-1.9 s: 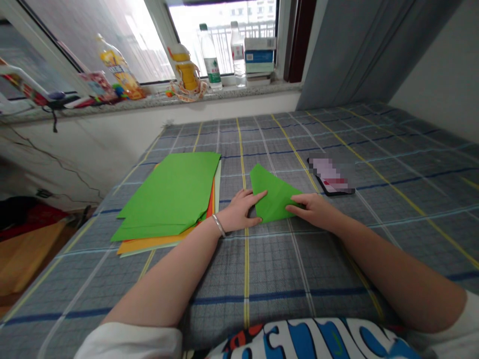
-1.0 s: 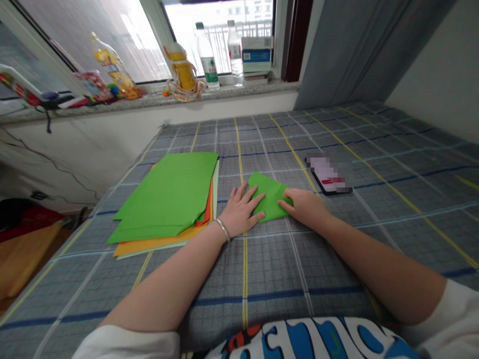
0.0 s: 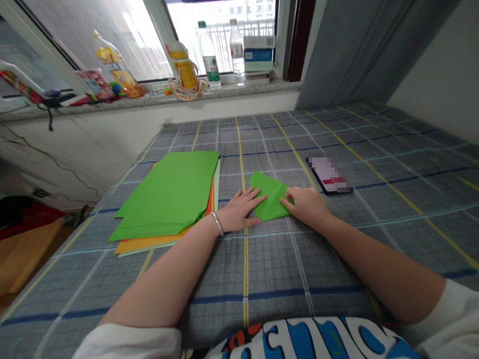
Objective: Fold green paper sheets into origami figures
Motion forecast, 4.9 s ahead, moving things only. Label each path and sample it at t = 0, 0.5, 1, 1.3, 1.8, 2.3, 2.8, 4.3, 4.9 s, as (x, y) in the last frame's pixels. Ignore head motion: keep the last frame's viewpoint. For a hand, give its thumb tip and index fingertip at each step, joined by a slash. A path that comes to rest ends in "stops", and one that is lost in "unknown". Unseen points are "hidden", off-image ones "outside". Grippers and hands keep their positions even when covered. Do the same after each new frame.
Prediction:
left hand: (259, 221)/(266, 197) (260, 213)/(265, 197) (261, 220)/(267, 198) (256, 220)/(270, 202) (267, 214)/(272, 205) (271, 212)/(277, 199) (272, 216)/(276, 199) (260, 221)/(267, 199) (262, 219)/(264, 198)
right hand: (282, 199)/(288, 202) (282, 199)/(288, 202) (283, 198)/(289, 202) (283, 198)/(288, 202) (283, 199)/(288, 200) (279, 206)/(278, 198) (275, 214)/(279, 198) (305, 212)/(303, 188) (302, 208)/(301, 193)

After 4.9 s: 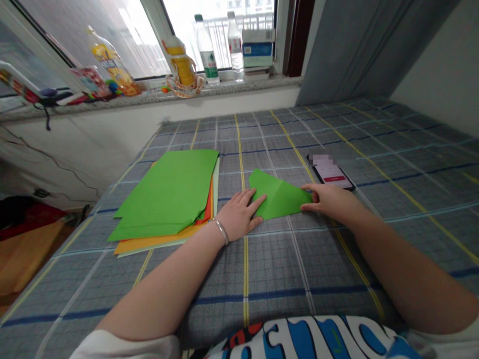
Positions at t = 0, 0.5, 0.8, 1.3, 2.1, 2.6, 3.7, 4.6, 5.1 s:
folded green origami paper: (273, 196) (273, 195) (272, 194) (272, 191) (270, 190) (263, 183) (262, 188) stops
left hand: (261, 219)/(264, 197) (269, 221)/(273, 209) (270, 221)/(272, 212) (271, 216)/(264, 215) (266, 205)/(262, 207) (253, 192)/(252, 195) (265, 201)/(265, 202) (249, 203)/(250, 204) (240, 202)/(240, 204)
right hand: (303, 206)/(302, 191) (290, 213)/(282, 194) (288, 214)/(281, 212) (280, 211)/(280, 214) (285, 205)/(285, 208) (297, 197)/(298, 199) (283, 203)/(284, 206) (286, 204)/(285, 206) (288, 203)/(288, 206)

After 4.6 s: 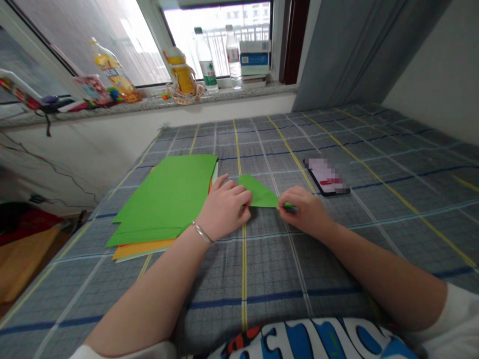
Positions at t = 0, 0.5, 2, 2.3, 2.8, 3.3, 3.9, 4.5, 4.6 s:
folded green origami paper: (259, 193) (258, 194) (260, 197) (264, 191) (267, 203) (267, 207) stops
left hand: (247, 206)/(248, 208) (238, 205)/(237, 208) (248, 194)/(246, 196) (242, 195)/(242, 197) (243, 201)/(239, 211) (242, 204)/(236, 211) (244, 206)/(242, 202) (267, 235)/(269, 206) (267, 234)/(269, 206)
right hand: (282, 207)/(281, 209) (284, 206)/(284, 209) (283, 202)/(284, 205) (288, 193)/(287, 197) (293, 195)/(289, 195) (292, 201)/(289, 196) (290, 205)/(283, 198) (281, 230)/(270, 212) (280, 228)/(271, 214)

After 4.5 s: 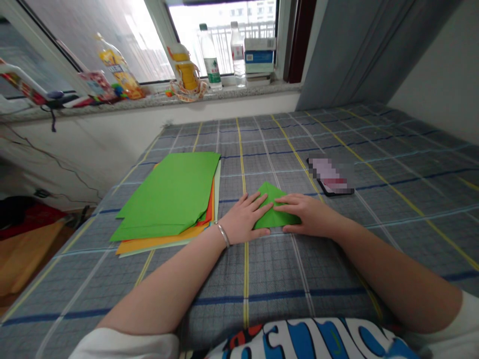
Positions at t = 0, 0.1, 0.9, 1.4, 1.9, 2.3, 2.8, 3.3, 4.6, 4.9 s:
left hand: (270, 233)/(273, 204) (270, 233)/(273, 205) (269, 223)/(271, 214) (267, 221)/(270, 215) (262, 221)/(270, 214) (267, 222)/(269, 212) (261, 209)/(256, 210) (256, 206)/(254, 204) (274, 223)/(280, 204) (275, 225)/(282, 206)
right hand: (284, 229)/(274, 211) (284, 227)/(274, 213) (286, 221)/(282, 218) (285, 221)/(281, 216) (283, 218)/(282, 219) (285, 218)/(282, 218) (285, 208)/(285, 209) (282, 201)/(285, 199) (287, 198)/(288, 196) (303, 194)/(296, 191)

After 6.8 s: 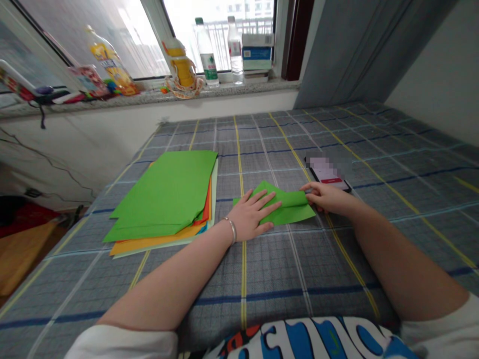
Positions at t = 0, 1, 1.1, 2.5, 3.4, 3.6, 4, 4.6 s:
left hand: (273, 226)/(281, 205) (271, 222)/(281, 202) (271, 222)/(280, 202) (272, 205)/(270, 190) (257, 209)/(260, 189) (247, 210)/(253, 189) (237, 211)/(247, 191) (227, 209)/(246, 194)
right hand: (305, 198)/(300, 194) (310, 205)/(315, 209) (311, 202)/(313, 205) (274, 204)/(277, 193) (286, 205)/(291, 191) (292, 205)/(296, 189) (301, 205)/(301, 194) (309, 198)/(301, 194)

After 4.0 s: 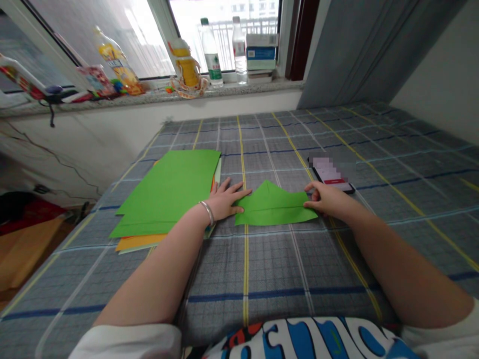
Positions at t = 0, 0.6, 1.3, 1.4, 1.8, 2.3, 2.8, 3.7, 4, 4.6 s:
folded green origami paper: (273, 205) (273, 207) (276, 206) (277, 206) (280, 205) (277, 196) (281, 190) (281, 191) (278, 187) (279, 201)
left hand: (240, 209)/(251, 190) (231, 207)/(249, 193) (263, 208)/(267, 193) (265, 210)/(271, 195) (269, 208)/(277, 200) (284, 219)/(284, 190) (285, 225)/(288, 188) (267, 197)/(267, 198) (255, 191)/(251, 191) (256, 197)/(255, 191)
right hand: (304, 205)/(304, 194) (312, 198)/(304, 194) (298, 200)/(299, 198) (298, 200)/(300, 200) (294, 199)/(298, 201) (283, 202)/(283, 197) (295, 201)/(274, 190) (294, 195)/(293, 187) (306, 182)/(304, 181) (301, 187)/(298, 186)

